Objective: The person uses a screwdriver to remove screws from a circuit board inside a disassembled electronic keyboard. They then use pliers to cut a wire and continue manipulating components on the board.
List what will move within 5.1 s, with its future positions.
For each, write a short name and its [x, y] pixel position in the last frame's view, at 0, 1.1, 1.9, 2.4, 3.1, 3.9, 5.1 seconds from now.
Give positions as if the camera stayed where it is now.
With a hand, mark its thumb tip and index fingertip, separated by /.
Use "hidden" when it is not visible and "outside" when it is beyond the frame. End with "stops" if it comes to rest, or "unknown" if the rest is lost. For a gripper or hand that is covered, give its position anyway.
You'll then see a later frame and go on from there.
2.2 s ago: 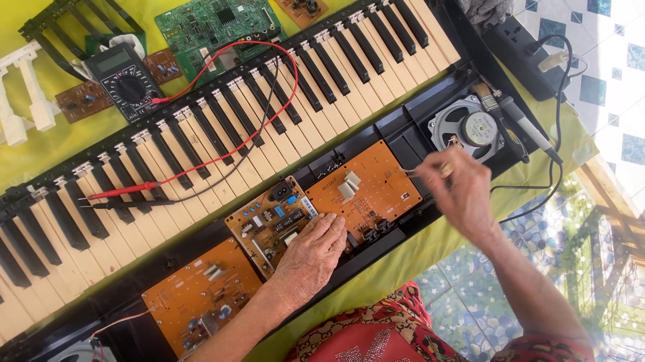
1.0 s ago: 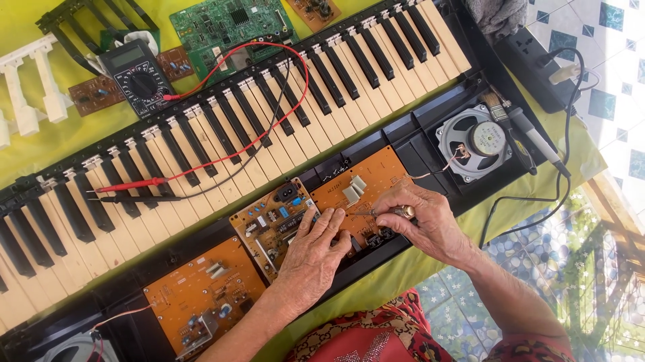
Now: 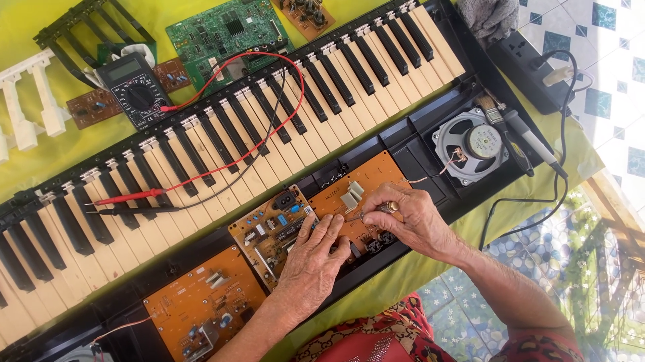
metal screwdriver with brass cap: [374, 212] [389, 141] [359, 133] [342, 152] [345, 180] [340, 179] [362, 167]
left hand: [335, 257]/[345, 242] [375, 261]/[353, 224] [381, 266]/[357, 222] [381, 266]/[358, 223] [381, 266]/[358, 223] [340, 234]/[341, 216] [353, 245]/[344, 221]
right hand: [366, 219]/[367, 212] [369, 147]/[373, 145] [342, 132]/[350, 135] [331, 161]/[339, 158] [333, 187]/[338, 179] [328, 183]/[335, 179] [345, 169]/[351, 170]

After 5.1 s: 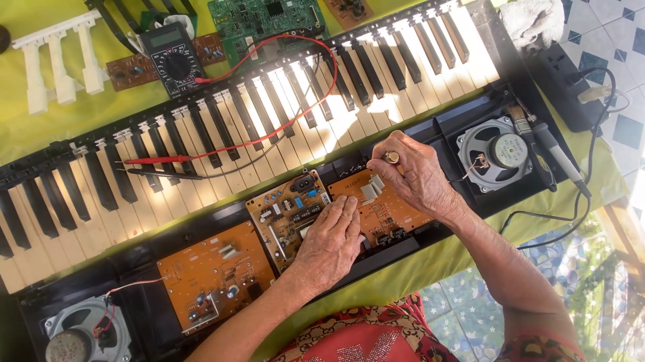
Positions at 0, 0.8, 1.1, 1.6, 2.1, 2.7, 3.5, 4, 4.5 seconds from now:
metal screwdriver with brass cap: [386, 160] [379, 165] [374, 167] [411, 123] [420, 151] [417, 152] [418, 159] [415, 160] [398, 165]
left hand: [365, 238]/[358, 213] [365, 241]/[360, 211] [379, 244]/[366, 205] stops
right hand: [369, 159]/[375, 162] [364, 167]/[369, 164] [362, 169]/[367, 165] [384, 116]/[395, 119] [353, 168]/[364, 159] [353, 165]/[362, 158] [352, 167]/[364, 159] [358, 163]/[365, 160] [355, 175]/[332, 176]

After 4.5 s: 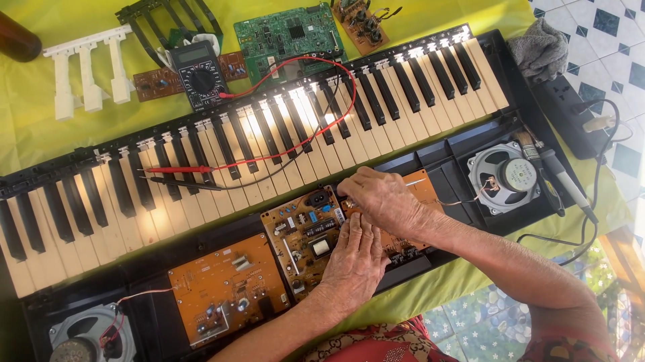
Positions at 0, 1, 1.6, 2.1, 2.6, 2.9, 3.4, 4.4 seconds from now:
metal screwdriver with brass cap: [411, 183] [402, 186] [394, 182] [396, 187] [398, 187] [402, 191] [401, 180] [395, 179]
right hand: [369, 192]/[347, 192] [366, 199]/[339, 192] [365, 201]/[338, 199] [365, 198]/[341, 200] [361, 199]/[344, 196] [362, 194]/[355, 200] [359, 192]/[349, 196] [353, 199]/[352, 203]

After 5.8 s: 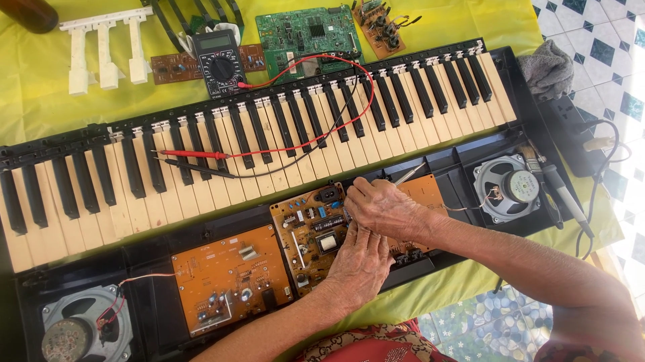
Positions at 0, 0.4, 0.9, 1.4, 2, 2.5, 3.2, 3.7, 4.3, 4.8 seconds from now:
metal screwdriver with brass cap: [404, 178] [411, 177] [411, 179] [411, 183] [412, 185] [393, 196] [390, 206] [388, 204] [375, 204] [376, 199]
right hand: [358, 198]/[360, 203] [359, 193]/[357, 195] [365, 190]/[361, 200] [360, 205]/[362, 200] [357, 198]/[362, 197] [375, 201]/[374, 183] [382, 210]/[378, 198] [381, 209]/[377, 197] [373, 204]/[368, 199] [357, 187]/[360, 178]

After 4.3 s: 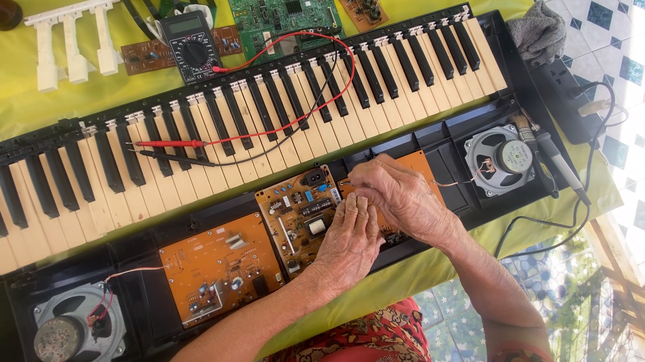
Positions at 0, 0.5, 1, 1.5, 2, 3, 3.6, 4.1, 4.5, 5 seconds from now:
metal screwdriver with brass cap: [357, 184] [358, 179] [360, 174] [361, 169] [358, 168] [351, 167] [344, 173] [339, 188] [343, 177] [352, 168]
left hand: [384, 241]/[372, 211] [382, 240]/[371, 210] [380, 242]/[371, 213] [383, 240]/[372, 211] [385, 243]/[371, 206] [384, 240]/[372, 211] [381, 241]/[371, 210] [382, 239]/[372, 212] [384, 234]/[373, 212] [346, 184]/[341, 177]
right hand: [355, 185]/[348, 180] [339, 169]/[340, 159] [348, 170]/[339, 148] [348, 174]/[357, 160] [356, 177]/[340, 164] [337, 174]/[339, 158] [333, 179]/[330, 164] [333, 188]/[321, 181] [329, 179]/[327, 170] [337, 166]/[348, 160]

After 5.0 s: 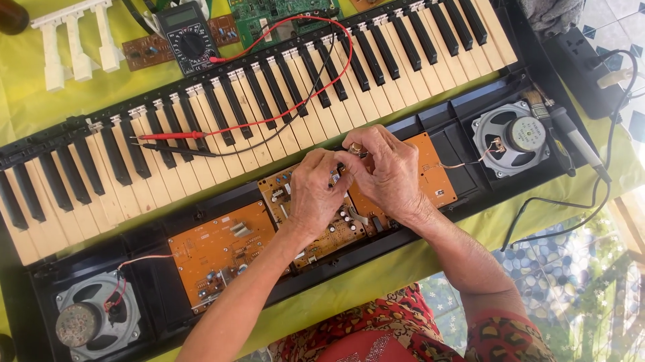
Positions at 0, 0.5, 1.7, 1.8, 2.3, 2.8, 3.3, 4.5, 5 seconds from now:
metal screwdriver with brass cap: [353, 152] [350, 160] [349, 157] [350, 160] [331, 155] [333, 156] [335, 160] [342, 161] [396, 200]
left hand: [348, 169]/[343, 162] [348, 157]/[339, 171] [347, 162]/[354, 155] [351, 162]/[351, 163] [355, 161]/[353, 151] [355, 163]/[353, 152] [356, 165]/[353, 153] [361, 168]/[358, 161] [383, 187]/[389, 183]
right hand: [337, 150]/[346, 143] [344, 162]/[336, 153] [333, 164]/[337, 151] [336, 165]/[339, 155] [354, 222]/[366, 214] [362, 212]/[367, 208] [360, 211]/[362, 208] [363, 216]/[361, 209] [395, 213]/[411, 173]

